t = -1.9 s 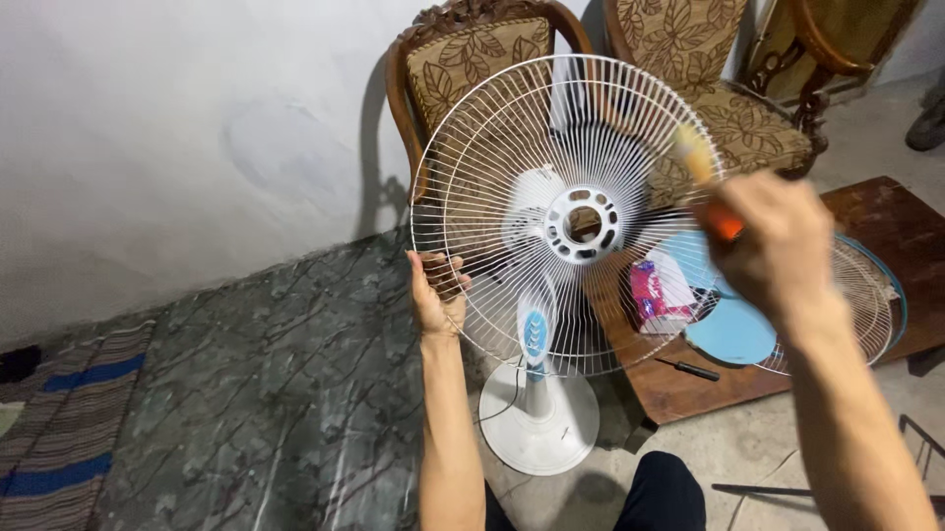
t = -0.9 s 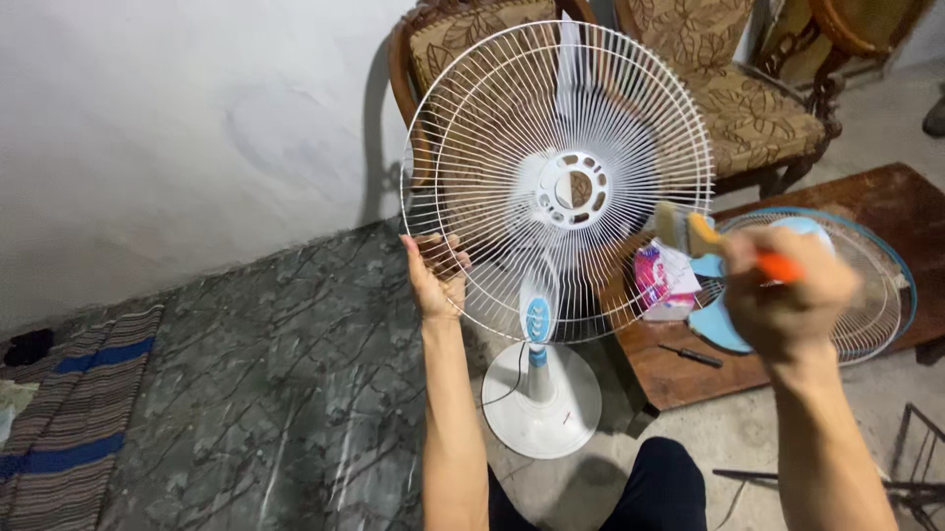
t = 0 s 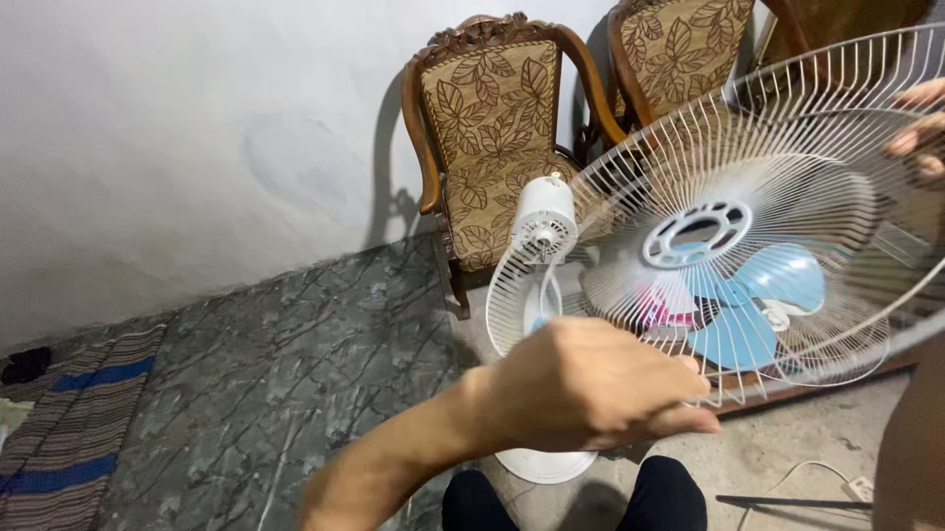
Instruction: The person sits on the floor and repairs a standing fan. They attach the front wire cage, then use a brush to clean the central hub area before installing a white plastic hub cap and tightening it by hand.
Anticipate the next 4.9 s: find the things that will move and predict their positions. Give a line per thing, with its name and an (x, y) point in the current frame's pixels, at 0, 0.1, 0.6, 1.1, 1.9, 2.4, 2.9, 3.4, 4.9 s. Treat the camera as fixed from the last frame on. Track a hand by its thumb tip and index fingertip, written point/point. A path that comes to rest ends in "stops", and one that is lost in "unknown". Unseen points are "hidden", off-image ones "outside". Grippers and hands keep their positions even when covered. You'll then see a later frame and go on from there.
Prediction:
white wire fan cage: (706, 233) (691, 235) (594, 254) (550, 240) (542, 215) (543, 218) (547, 213) (545, 213) (540, 217)
paintbrush with orange handle: (752, 281) (756, 283) (774, 292) (707, 272) (712, 229) (710, 243) (711, 238) (708, 235) (686, 226)
left hand: (706, 436)/(683, 403) (697, 435)/(657, 405) (570, 400)/(571, 357) (418, 266)/(431, 261) (411, 260)/(427, 252) (412, 262)/(429, 253) (417, 253)/(431, 244) (419, 259)/(433, 249) (432, 261)/(440, 255)
right hand: (864, 114)/(838, 121) (855, 134)/(832, 138) (751, 245)/(740, 233) (689, 228)/(681, 215) (673, 201)/(670, 204) (675, 199)/(672, 205) (683, 200)/(676, 200) (679, 197)/(673, 199) (666, 203)/(662, 201)

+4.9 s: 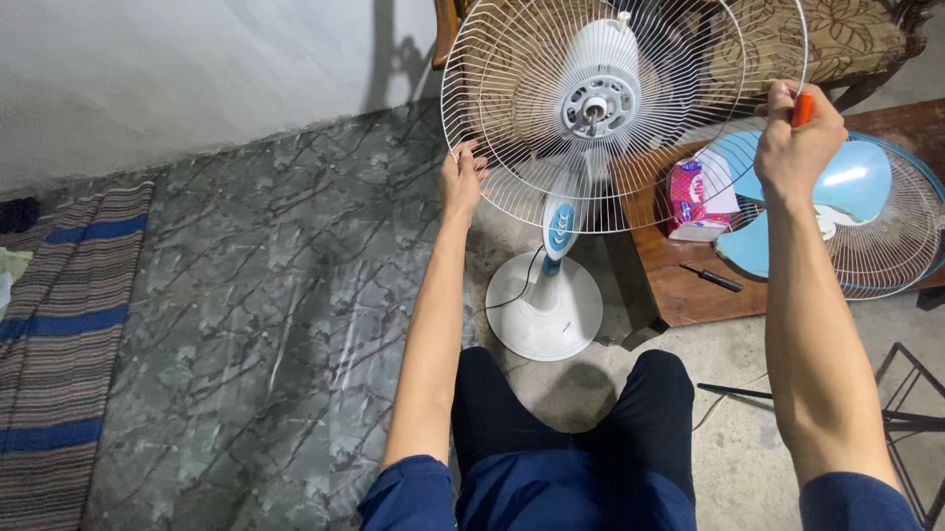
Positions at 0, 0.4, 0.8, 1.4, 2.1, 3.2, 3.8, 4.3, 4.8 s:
paintbrush with orange handle: (799, 124) (801, 122) (804, 120) (804, 120) (810, 109) (808, 104) stops
left hand: (466, 148)/(474, 141) (468, 153)/(478, 146) (468, 154)/(478, 148) (468, 154)/(479, 149) (469, 159)/(481, 153) stops
right hand: (783, 90)/(775, 87) (787, 88)/(776, 85) (788, 87)/(778, 84) (791, 87)/(780, 82) (795, 85)/(780, 76) (791, 81)/(778, 76) (788, 85)/(772, 77) (787, 70)/(779, 69) (787, 73)/(775, 81)

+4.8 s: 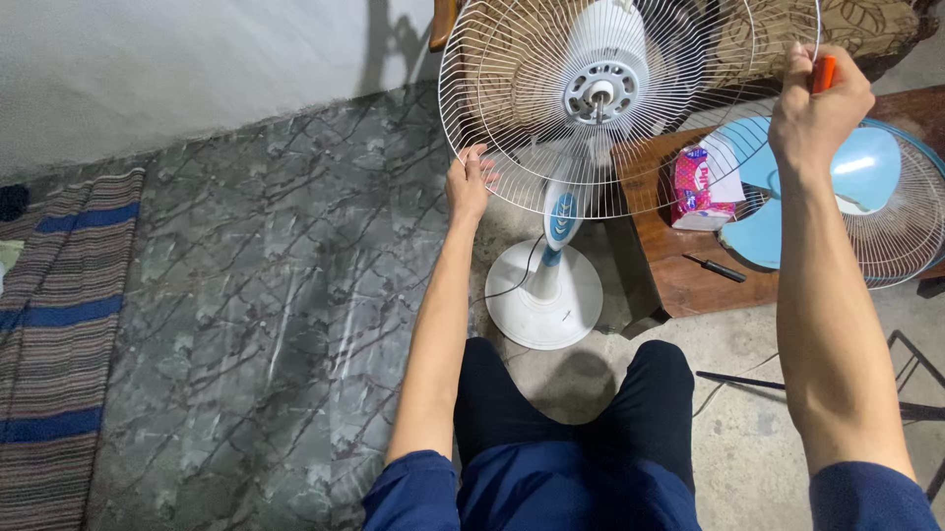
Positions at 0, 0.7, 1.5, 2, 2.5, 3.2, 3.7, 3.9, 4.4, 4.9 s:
white wire fan cage: (611, 87) (610, 87) (609, 90) (612, 89) (612, 95) (610, 92) (610, 92) (613, 92) (602, 92) (586, 83)
paintbrush with orange handle: (821, 86) (815, 92) (815, 92) (823, 94) (821, 96) (820, 86) (831, 84) (834, 86) (695, 126) (739, 141)
left hand: (472, 150)/(484, 146) (472, 151)/(481, 147) (471, 151)/(480, 148) (475, 149)/(477, 149) (470, 150)/(477, 147) (511, 186)/(510, 183) (506, 182)/(513, 179) stops
right hand: (805, 57)/(792, 65) (793, 70)/(790, 59) (795, 70)/(791, 62) (796, 76)/(797, 67) (795, 78)/(799, 74) (805, 64)/(811, 91) (804, 67)/(810, 83) (802, 63)/(830, 62) (730, 64)/(711, 102) (799, 101)/(775, 118)

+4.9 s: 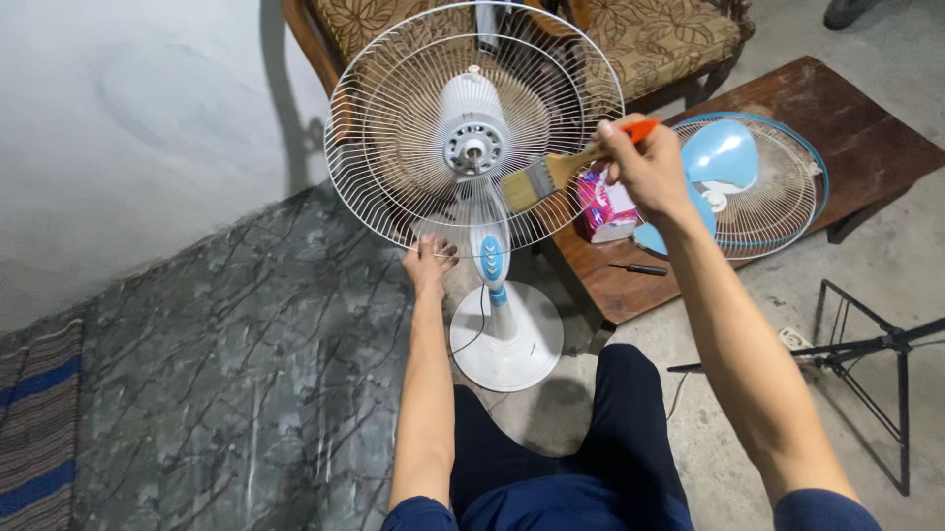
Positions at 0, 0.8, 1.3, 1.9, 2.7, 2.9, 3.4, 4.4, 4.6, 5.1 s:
white wire fan cage: (474, 139) (468, 149) (466, 146) (465, 147) (458, 148) (453, 151) (441, 160) (428, 177) (433, 178) (475, 163)
paintbrush with orange handle: (576, 164) (599, 181) (631, 184) (624, 193) (646, 204) (673, 184) (673, 209) (671, 284) (675, 281) (659, 264)
white plastic hub nut: hidden hidden hidden hidden hidden hidden hidden (635, 247) (640, 249) (627, 226)
left hand: (426, 236)/(433, 235) (422, 241)/(431, 239) (422, 239)/(431, 237) (421, 238)/(430, 237) (419, 241)/(429, 240) (418, 242)/(428, 242) (415, 245)/(424, 245) (409, 247)/(417, 249) (408, 246)/(417, 248) (420, 240)/(433, 241)
right hand: (604, 124)/(596, 139) (626, 142)/(617, 161) (652, 135)/(647, 163) (643, 148)/(638, 173) (654, 162)/(653, 187) (662, 169)/(668, 180) (665, 207)/(669, 209) (639, 259)/(640, 259) (643, 257)/(644, 257) (619, 243)/(625, 236)

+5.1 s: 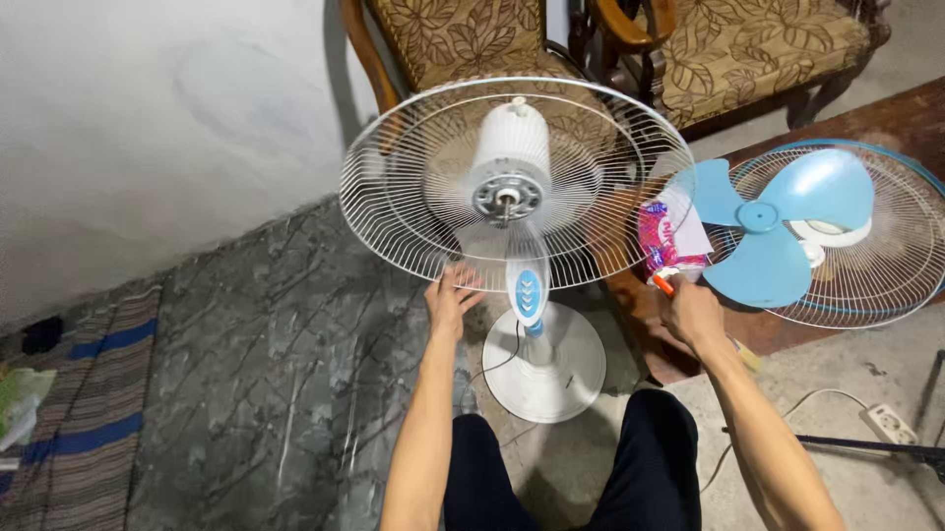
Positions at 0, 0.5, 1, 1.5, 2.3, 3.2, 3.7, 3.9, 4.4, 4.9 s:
white wire fan cage: (512, 189) (534, 183) (522, 186) (528, 194) (510, 197) stops
paintbrush with orange handle: (704, 320) (709, 268) (696, 265) (642, 298) (653, 285) (584, 328) (574, 334) (581, 320) (604, 308) (672, 306)
white plastic hub nut: (672, 273) (675, 238) (664, 239) (590, 244) (526, 275) (539, 254) (544, 263) (549, 260) (545, 270) (558, 288)
left hand: (448, 266)/(461, 265) (453, 267)/(468, 268) (450, 270)/(461, 270) (462, 278)/(453, 274) (484, 245)/(548, 241) (503, 240)/(553, 232) (510, 240)/(565, 235) (516, 241)/(566, 236) (521, 238)/(571, 239) (556, 257)/(557, 263)
right hand: (660, 291)/(669, 282) (675, 253)/(685, 249) (661, 253)/(676, 255) (590, 282)/(600, 263) (666, 257)/(654, 270) (585, 325)/(595, 321) (575, 352)/(580, 337) (588, 340)/(590, 320) (603, 332)/(606, 323) (684, 311)/(678, 307)

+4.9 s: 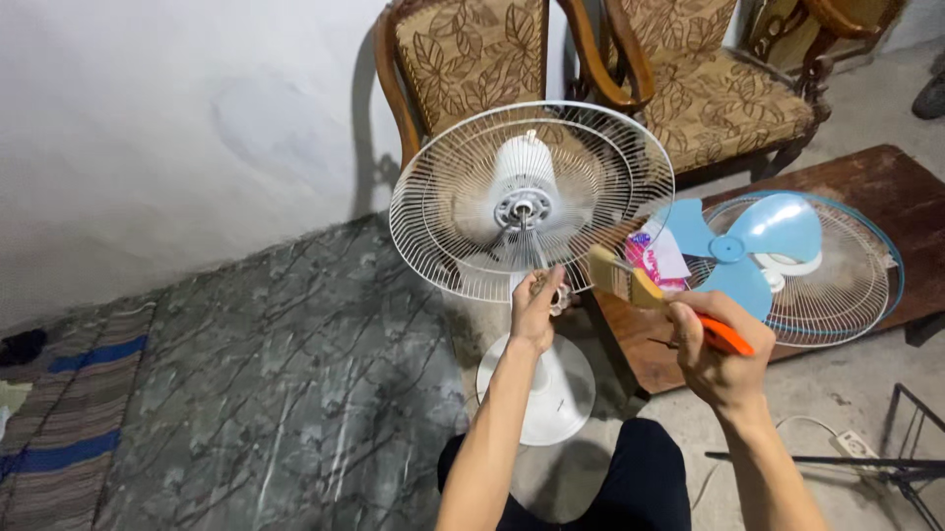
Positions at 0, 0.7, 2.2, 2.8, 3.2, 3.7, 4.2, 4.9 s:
paintbrush with orange handle: (667, 301) (593, 332) (627, 322) (627, 313) (666, 304) (713, 293) (644, 303) (637, 293)
white plastic hub nut: (558, 296) (555, 289) (546, 291) (540, 278) (553, 293) (568, 287) stops
left hand: (558, 268)/(558, 274) (516, 266)/(563, 272) (523, 264)/(551, 264) (522, 259)/(546, 256) (530, 262)/(557, 274) (572, 291)/(560, 278) (560, 286)/(548, 282) (568, 281)/(561, 268)
right hand: (678, 304)/(673, 301) (600, 329)/(603, 327) (626, 314)/(627, 312) (638, 308)/(635, 310) (682, 302)/(674, 297) (755, 287)/(738, 289) (657, 302)/(661, 306) (646, 302)/(644, 295)

